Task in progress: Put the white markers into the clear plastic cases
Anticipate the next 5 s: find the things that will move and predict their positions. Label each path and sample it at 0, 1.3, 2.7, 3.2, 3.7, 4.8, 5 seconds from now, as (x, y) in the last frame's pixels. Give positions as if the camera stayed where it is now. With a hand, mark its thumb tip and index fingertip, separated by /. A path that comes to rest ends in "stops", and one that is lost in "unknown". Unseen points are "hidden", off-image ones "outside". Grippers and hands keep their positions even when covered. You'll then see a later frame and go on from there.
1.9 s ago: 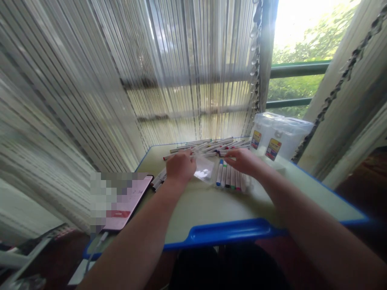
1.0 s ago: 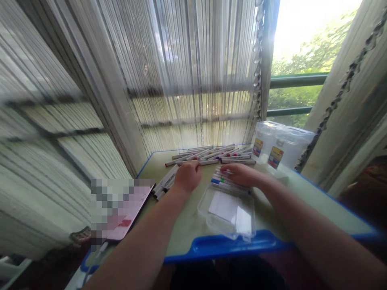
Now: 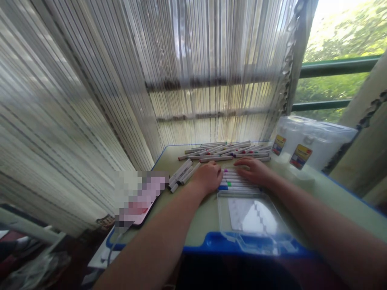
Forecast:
open clear plastic case: (243, 197) (234, 195) stops
left hand: (222, 173)/(220, 175) (216, 173)/(222, 174) (212, 170)/(212, 170) (215, 173)/(213, 172) stops
right hand: (237, 171)/(233, 167) (245, 166)/(239, 169) (237, 166)/(235, 168) (240, 167)/(239, 168) (243, 164)/(243, 167) (236, 165)/(242, 176) (237, 167)/(245, 178)

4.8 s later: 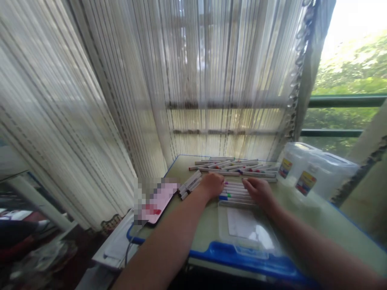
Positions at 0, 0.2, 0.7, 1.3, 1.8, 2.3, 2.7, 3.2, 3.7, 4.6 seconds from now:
bunch of white markers: (190, 184) (190, 184) (186, 186) (187, 187) (187, 187) (185, 189) (184, 192) (189, 192) (189, 192) (202, 192)
left hand: (223, 182)/(221, 184) (225, 183)/(222, 185) (204, 172)/(200, 168) (210, 176)/(210, 173) (213, 179)/(212, 175) (213, 177)/(209, 176) (214, 179)/(211, 178) (225, 187)/(225, 185) (215, 184)/(217, 181) (207, 176)/(204, 180)
right hand: (243, 179)/(248, 191) (244, 182)/(250, 193) (239, 189)/(236, 178) (239, 180)/(235, 180) (239, 176)/(237, 177) (249, 173)/(250, 180) (241, 182)/(251, 189) (243, 186)/(252, 191) (223, 168)/(229, 174) (225, 170)/(226, 170)

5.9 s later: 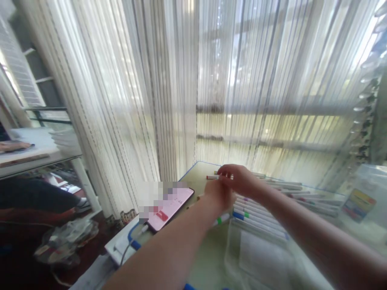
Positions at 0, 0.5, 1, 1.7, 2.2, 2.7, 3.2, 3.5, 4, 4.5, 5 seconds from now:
white marker with red end: (220, 177) (273, 190) (264, 200) (264, 199) (263, 194) (270, 195) (265, 199) (264, 213) (263, 219) (263, 219) (262, 223)
right hand: (226, 177)/(219, 175) (291, 193)/(293, 178) (279, 206)/(276, 195) (277, 210)/(269, 206) (282, 205)/(279, 202) (280, 210)/(277, 208) (281, 213)/(276, 209) (284, 226)/(279, 224) (283, 229)/(290, 237) (284, 232)/(288, 237) (285, 235)/(288, 238)

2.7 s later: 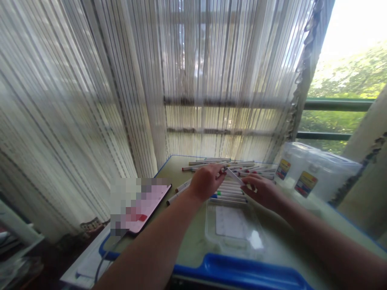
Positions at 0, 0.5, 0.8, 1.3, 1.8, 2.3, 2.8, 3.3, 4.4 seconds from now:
white marker with red end: (235, 177) (232, 181) (232, 192) (232, 197) (231, 197) (231, 200) (231, 202) stops
left hand: (224, 174)/(225, 168) (222, 180)/(222, 178) (223, 191)/(222, 189) (224, 197)/(219, 196) (222, 199)/(218, 198) (222, 200)/(219, 199) (222, 205)/(221, 201) (220, 207)/(221, 203) (218, 201)/(218, 203)
right hand: (242, 187)/(240, 186) (243, 189)/(240, 187) (246, 198)/(242, 198) (245, 200)/(250, 205) (245, 202)/(248, 205) (246, 204)/(248, 206) (246, 206)/(249, 207) (248, 202)/(251, 206) (248, 204)/(253, 206)

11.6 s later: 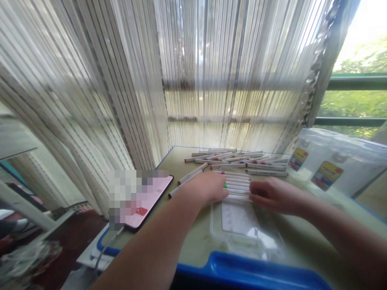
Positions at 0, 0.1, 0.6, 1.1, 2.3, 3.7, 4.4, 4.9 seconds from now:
left hand: (228, 192)/(220, 192) (229, 192)/(220, 191) (229, 193)/(221, 192) (228, 193)/(220, 193) (223, 172)/(222, 169) (209, 191)/(210, 189) (212, 186)/(215, 184) (231, 177)/(242, 172)

